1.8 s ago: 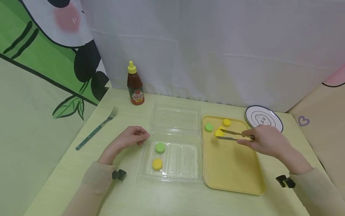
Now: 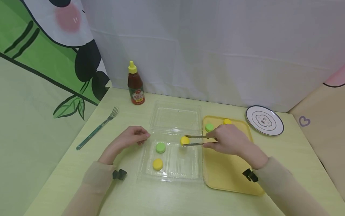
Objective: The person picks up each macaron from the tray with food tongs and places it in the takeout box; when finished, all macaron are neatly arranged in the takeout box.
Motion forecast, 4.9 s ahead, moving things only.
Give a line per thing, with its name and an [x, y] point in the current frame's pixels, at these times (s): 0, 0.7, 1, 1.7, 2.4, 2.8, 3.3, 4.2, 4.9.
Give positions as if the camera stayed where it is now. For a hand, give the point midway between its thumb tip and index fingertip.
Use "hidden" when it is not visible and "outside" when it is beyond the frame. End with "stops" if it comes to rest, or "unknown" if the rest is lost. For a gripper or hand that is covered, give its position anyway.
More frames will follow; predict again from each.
metal food tongs: [201, 140] [191, 145] [190, 146] [189, 146] [189, 146] [192, 145] [198, 142] [221, 126] [236, 124]
yellow macaron: [185, 141] [177, 146] [176, 147] stops
right hand: [205, 145] [197, 147] [195, 148] [193, 149] [192, 151] [194, 149] [199, 144] [220, 129] [234, 126]

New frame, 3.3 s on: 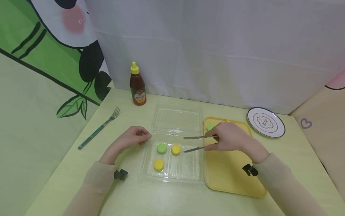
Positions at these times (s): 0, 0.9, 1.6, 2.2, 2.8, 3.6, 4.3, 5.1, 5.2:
metal food tongs: [199, 143] [222, 127] [237, 125] [239, 129] [238, 132] [238, 132] [238, 132] [240, 129] [240, 129]
right hand: [200, 145] [221, 130] [235, 128] [237, 132] [236, 134] [235, 135] [236, 135] [238, 132] [238, 132]

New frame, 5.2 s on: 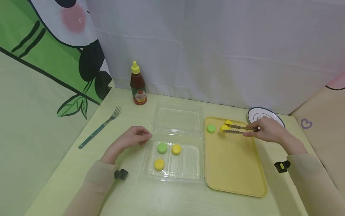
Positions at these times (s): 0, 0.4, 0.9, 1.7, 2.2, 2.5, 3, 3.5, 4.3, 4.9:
metal food tongs: [241, 129] [237, 129] [230, 130] [212, 136] [202, 142] [197, 147] [193, 153] [189, 158] stops
yellow macaron: [225, 128] [221, 129] [214, 129] [196, 138] [187, 145] [182, 150] [178, 157] [176, 163] [175, 165] [175, 166]
right hand: [239, 132] [235, 132] [229, 133] [213, 139] [205, 145] [203, 149] [198, 155] [195, 159] [194, 162] [193, 162]

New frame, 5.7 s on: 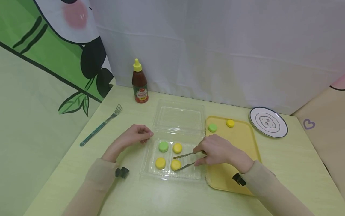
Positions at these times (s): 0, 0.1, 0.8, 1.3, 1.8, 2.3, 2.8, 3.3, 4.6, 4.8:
metal food tongs: [189, 159] [189, 159] [191, 157] [195, 152] [204, 145] [216, 134] [229, 124] [240, 118] [244, 119] [244, 120]
right hand: [193, 162] [192, 161] [193, 159] [196, 153] [204, 147] [216, 137] [228, 127] [238, 121] [242, 122] [242, 123]

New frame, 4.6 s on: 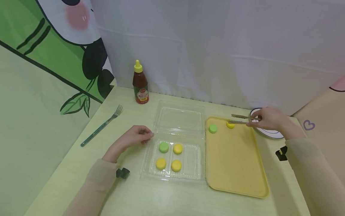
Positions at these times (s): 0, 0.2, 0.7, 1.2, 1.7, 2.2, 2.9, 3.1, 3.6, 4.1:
metal food tongs: [244, 119] [244, 121] [245, 124] [244, 125] [244, 125] [243, 124] [244, 123] [244, 124] [242, 123] [236, 124]
yellow macaron: [231, 124] [231, 124] [231, 124] [231, 124] [230, 124] [230, 124] [230, 123] [230, 124] [227, 123] [219, 124]

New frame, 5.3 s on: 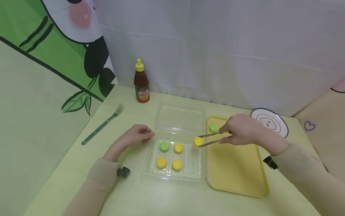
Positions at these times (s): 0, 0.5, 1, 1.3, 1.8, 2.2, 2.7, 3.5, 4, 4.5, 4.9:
metal food tongs: [214, 138] [208, 142] [206, 143] [206, 144] [205, 145] [205, 145] [205, 145] [206, 144] [210, 140] [216, 132] [221, 125]
yellow macaron: [199, 142] [194, 146] [193, 148] stops
right hand: [215, 140] [212, 144] [211, 146] [210, 147] [208, 147] [206, 147] [207, 147] [208, 147] [210, 141] [215, 134] [220, 127]

